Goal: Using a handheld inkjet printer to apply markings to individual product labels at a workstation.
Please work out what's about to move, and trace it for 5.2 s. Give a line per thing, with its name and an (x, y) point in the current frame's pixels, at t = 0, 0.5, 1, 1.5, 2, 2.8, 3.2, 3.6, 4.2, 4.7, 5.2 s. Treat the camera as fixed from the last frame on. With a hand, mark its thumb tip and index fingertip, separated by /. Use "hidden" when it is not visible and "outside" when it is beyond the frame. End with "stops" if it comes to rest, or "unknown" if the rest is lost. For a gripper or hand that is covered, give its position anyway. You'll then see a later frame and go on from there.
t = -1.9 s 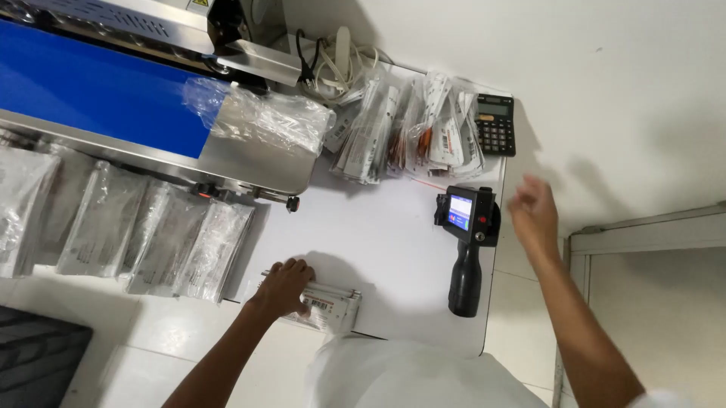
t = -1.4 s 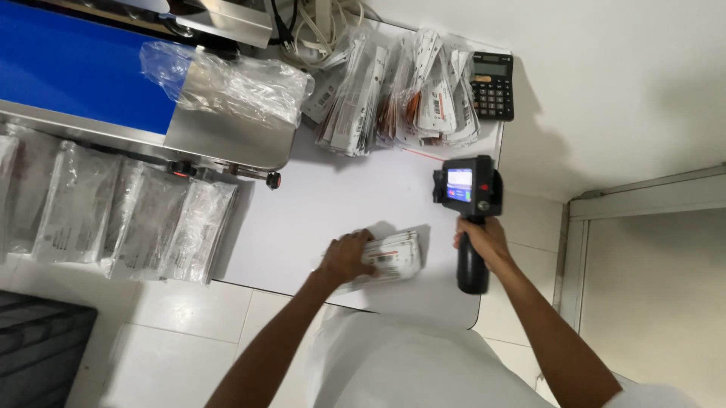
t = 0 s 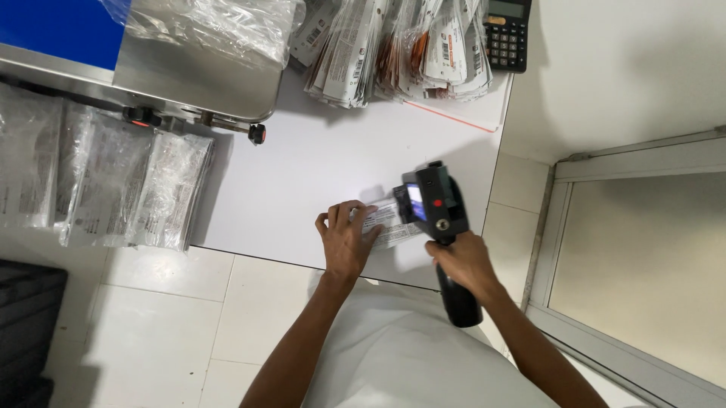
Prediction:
black handheld inkjet printer: (438, 220) (448, 220) (481, 208) (500, 206) (496, 206) (499, 212) (458, 210) (489, 212) (494, 206) (479, 208) (478, 214)
white product label: (386, 222) (345, 168) (340, 161) (340, 161) (340, 161) hidden hidden hidden hidden hidden hidden
white product label: hidden (396, 215) (396, 215) (389, 190) (371, 171) (351, 152) (351, 152) (351, 152) hidden hidden hidden
white product label: hidden hidden hidden hidden (398, 200) (413, 214) (401, 215) (374, 175) (343, 153) (343, 153) hidden
white product label: hidden hidden hidden hidden hidden hidden hidden (406, 212) (384, 179) (352, 173) hidden
white product label: hidden hidden hidden hidden hidden hidden hidden hidden (409, 217) (409, 217) (358, 174)
left hand: (377, 226)/(373, 210) (339, 186)/(328, 168) (440, 300)/(441, 301) (355, 197)/(357, 193) (341, 182)/(342, 173) (387, 208)/(384, 198) (379, 205)/(376, 200) (340, 181)/(335, 161) (348, 188)/(340, 181) (387, 217)/(380, 203) (360, 190)/(346, 172)
right hand: (425, 248)/(435, 260) (435, 249)/(442, 266) (472, 237)/(471, 245) (472, 232)/(485, 233) (463, 231)/(485, 224) (475, 241)/(482, 250) (441, 240)/(451, 253) (471, 235)/(475, 256) (474, 231)/(479, 251) (464, 235)/(474, 248) (463, 240)/(472, 260)

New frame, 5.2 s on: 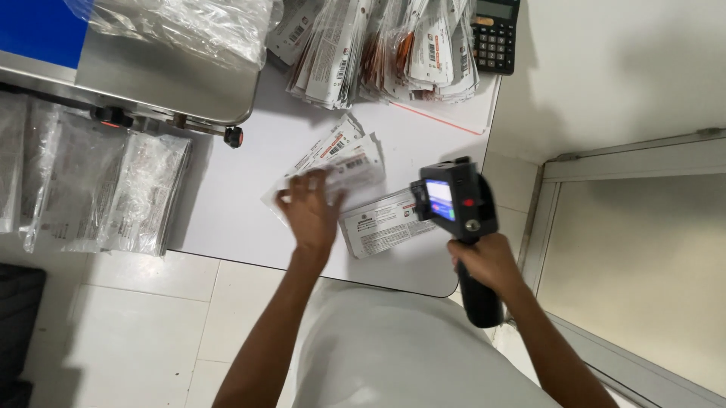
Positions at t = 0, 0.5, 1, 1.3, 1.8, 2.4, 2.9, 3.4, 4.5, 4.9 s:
black handheld inkjet printer: (462, 220) (480, 210) (471, 212) (434, 214) (455, 213) (489, 205) (433, 220) (486, 202) (465, 212) (450, 204)
white product label: (389, 223) (394, 212) (366, 189) (337, 172) hidden hidden hidden hidden hidden hidden
white product label: hidden hidden (386, 221) (386, 221) (339, 179) (328, 179) (328, 179) hidden hidden hidden
white product label: hidden hidden hidden hidden hidden hidden hidden (400, 210) (331, 171) (327, 178)
left hand: (343, 193)/(330, 175) (363, 210)/(361, 206) (341, 193)/(336, 184) (368, 212)/(363, 203) (340, 194)/(325, 177) (360, 208)/(358, 205) (372, 219)/(361, 206) (428, 231)/(412, 193) (331, 183)/(317, 163) (365, 211)/(359, 207)
right hand: (446, 246)/(456, 266) (456, 236)/(471, 231) (448, 237)/(459, 245) (421, 241)/(431, 259) (442, 238)/(451, 258) (465, 233)/(476, 238) (425, 248)/(435, 266) (464, 223)/(472, 240) (444, 238)/(454, 256) (437, 233)/(451, 246)

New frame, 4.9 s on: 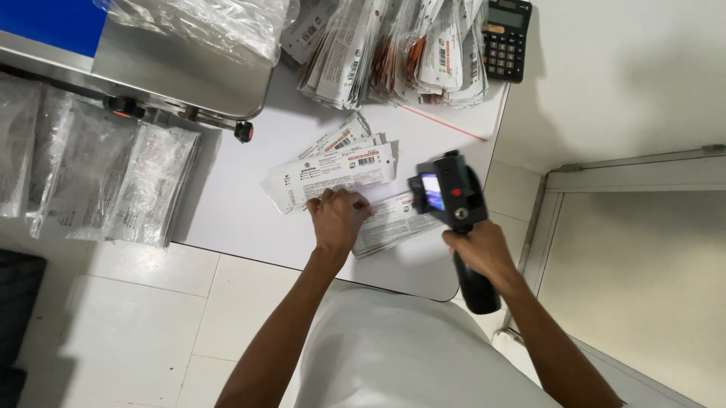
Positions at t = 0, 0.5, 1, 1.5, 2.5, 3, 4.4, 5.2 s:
black handheld inkjet printer: (455, 210) (459, 210) (474, 203) (436, 212) (441, 212) (467, 212) (431, 218) (440, 218)
white product label: (390, 219) (342, 172) (341, 174) hidden hidden hidden hidden hidden
white product label: hidden (390, 224) (393, 213) (325, 173) hidden hidden hidden hidden
white product label: hidden hidden hidden hidden (384, 220) (353, 179) (329, 170) hidden
left hand: (369, 213)/(364, 209) (330, 185)/(326, 174) (363, 209)/(362, 206) (367, 213)/(360, 212) (366, 217)/(361, 213) (320, 186)/(317, 183) (372, 225)/(363, 210) (372, 221)/(361, 205)
right hand: (441, 237)/(454, 251) (441, 233)/(452, 253) (454, 228)/(462, 246) (423, 238)/(436, 258) (432, 239)/(443, 258) (444, 235)/(456, 254) (428, 247)/(437, 262) (429, 247)/(443, 267)

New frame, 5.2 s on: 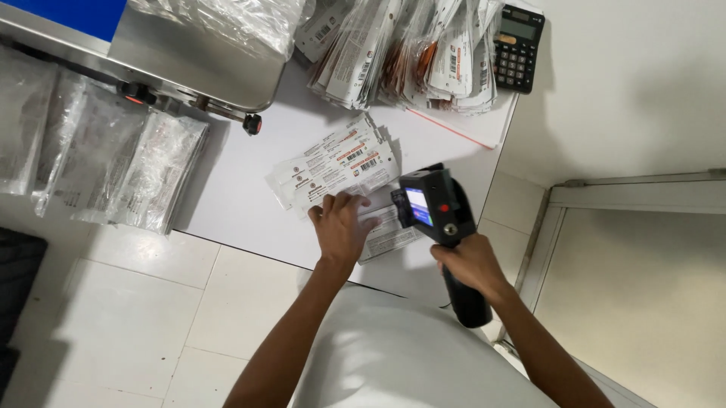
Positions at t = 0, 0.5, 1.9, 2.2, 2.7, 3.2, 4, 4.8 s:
black handheld inkjet printer: (442, 223) (441, 220) (460, 218) (441, 218) (447, 222) (478, 214) (461, 219) (453, 218)
white product label: hidden hidden hidden hidden (389, 236) (365, 192) hidden hidden
white product label: hidden hidden hidden hidden hidden (396, 232) (336, 181) hidden
left hand: (375, 223)/(365, 206) (372, 221)/(366, 214) (328, 190)/(323, 173) (368, 220)/(364, 217) (361, 209)/(355, 199) (336, 198)/(332, 198) (331, 203)/(318, 183) (345, 205)/(336, 189)
right hand: (431, 251)/(443, 272) (431, 246)/(441, 263) (444, 241)/(454, 265) (428, 245)/(441, 264) (435, 250)/(445, 269) (460, 237)/(470, 257) (445, 246)/(459, 266) (439, 246)/(454, 266)

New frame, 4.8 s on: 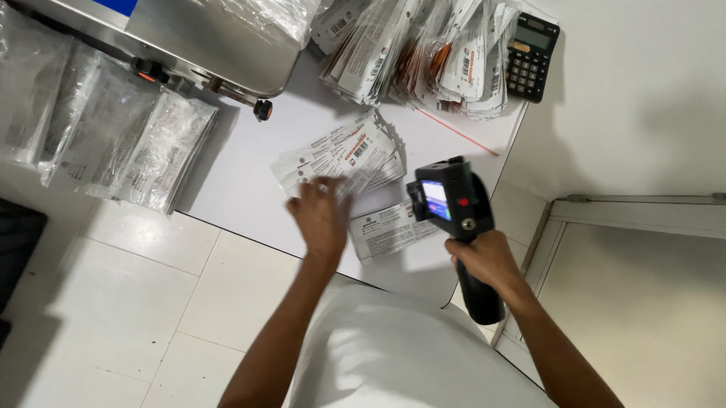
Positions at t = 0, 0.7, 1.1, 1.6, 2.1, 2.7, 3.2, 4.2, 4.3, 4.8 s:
black handheld inkjet printer: (457, 218) (481, 215) (431, 221) (502, 205) (503, 233) (491, 238) (450, 216) (452, 220) (445, 222) (490, 207)
white product label: (392, 231) (380, 193) (357, 190) hidden hidden hidden hidden hidden hidden hidden
white product label: hidden hidden hidden (394, 241) (396, 232) (341, 177) (331, 172) hidden hidden hidden
left hand: (349, 198)/(343, 181) (352, 200)/(352, 198) (377, 226)/(374, 216) (468, 311)/(474, 273) (373, 226)/(357, 209) (324, 191)/(312, 167) (375, 222)/(368, 217) stops
right hand: (441, 244)/(454, 266) (464, 238)/(472, 259) (427, 248)/(435, 262) (478, 237)/(486, 240) (474, 266)/(472, 258) (466, 267)/(469, 281) (442, 248)/(450, 257) (439, 250)/(449, 266) (432, 250)/(444, 266) (474, 236)/(478, 250)

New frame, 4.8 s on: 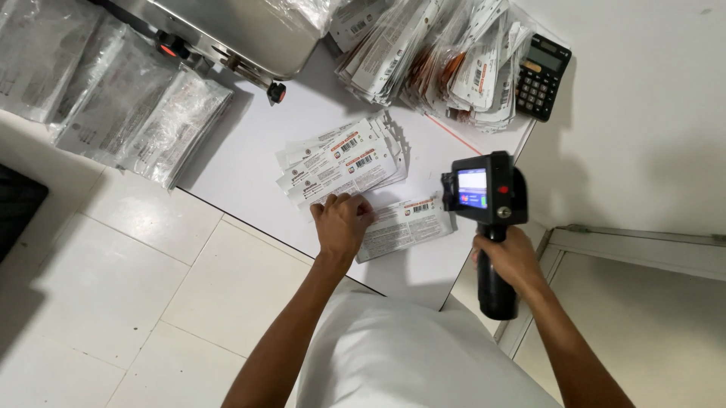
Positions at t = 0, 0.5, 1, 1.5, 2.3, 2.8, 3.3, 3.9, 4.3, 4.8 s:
black handheld inkjet printer: (489, 210) (451, 220) (485, 210) (497, 215) (496, 218) (500, 219) (456, 225) (432, 222) (497, 213) (449, 224)
white product label: (399, 223) (357, 179) (357, 179) hidden hidden hidden hidden hidden hidden hidden
loose pile of white product labels: (343, 163) (343, 163) (343, 163) (335, 150) (314, 142) stops
white product label: hidden hidden hidden hidden hidden hidden (389, 230) (389, 230) (398, 225) (346, 186)
left hand: (369, 219)/(365, 215) (373, 221)/(366, 206) (371, 217)/(368, 215) (346, 179)/(337, 165) (420, 208)/(440, 186) (409, 216)/(415, 198) (375, 223)/(363, 213) (374, 224)/(365, 213) (368, 219)/(364, 216) (376, 222)/(367, 205)
right hand: (471, 238)/(474, 252) (439, 254)/(447, 267) (467, 242)/(470, 248) (473, 248)/(474, 254) (500, 264)/(465, 251) (501, 264)/(469, 247) (439, 254)/(445, 267) (421, 253)/(432, 267) (469, 241)/(477, 248) (431, 255)/(444, 271)

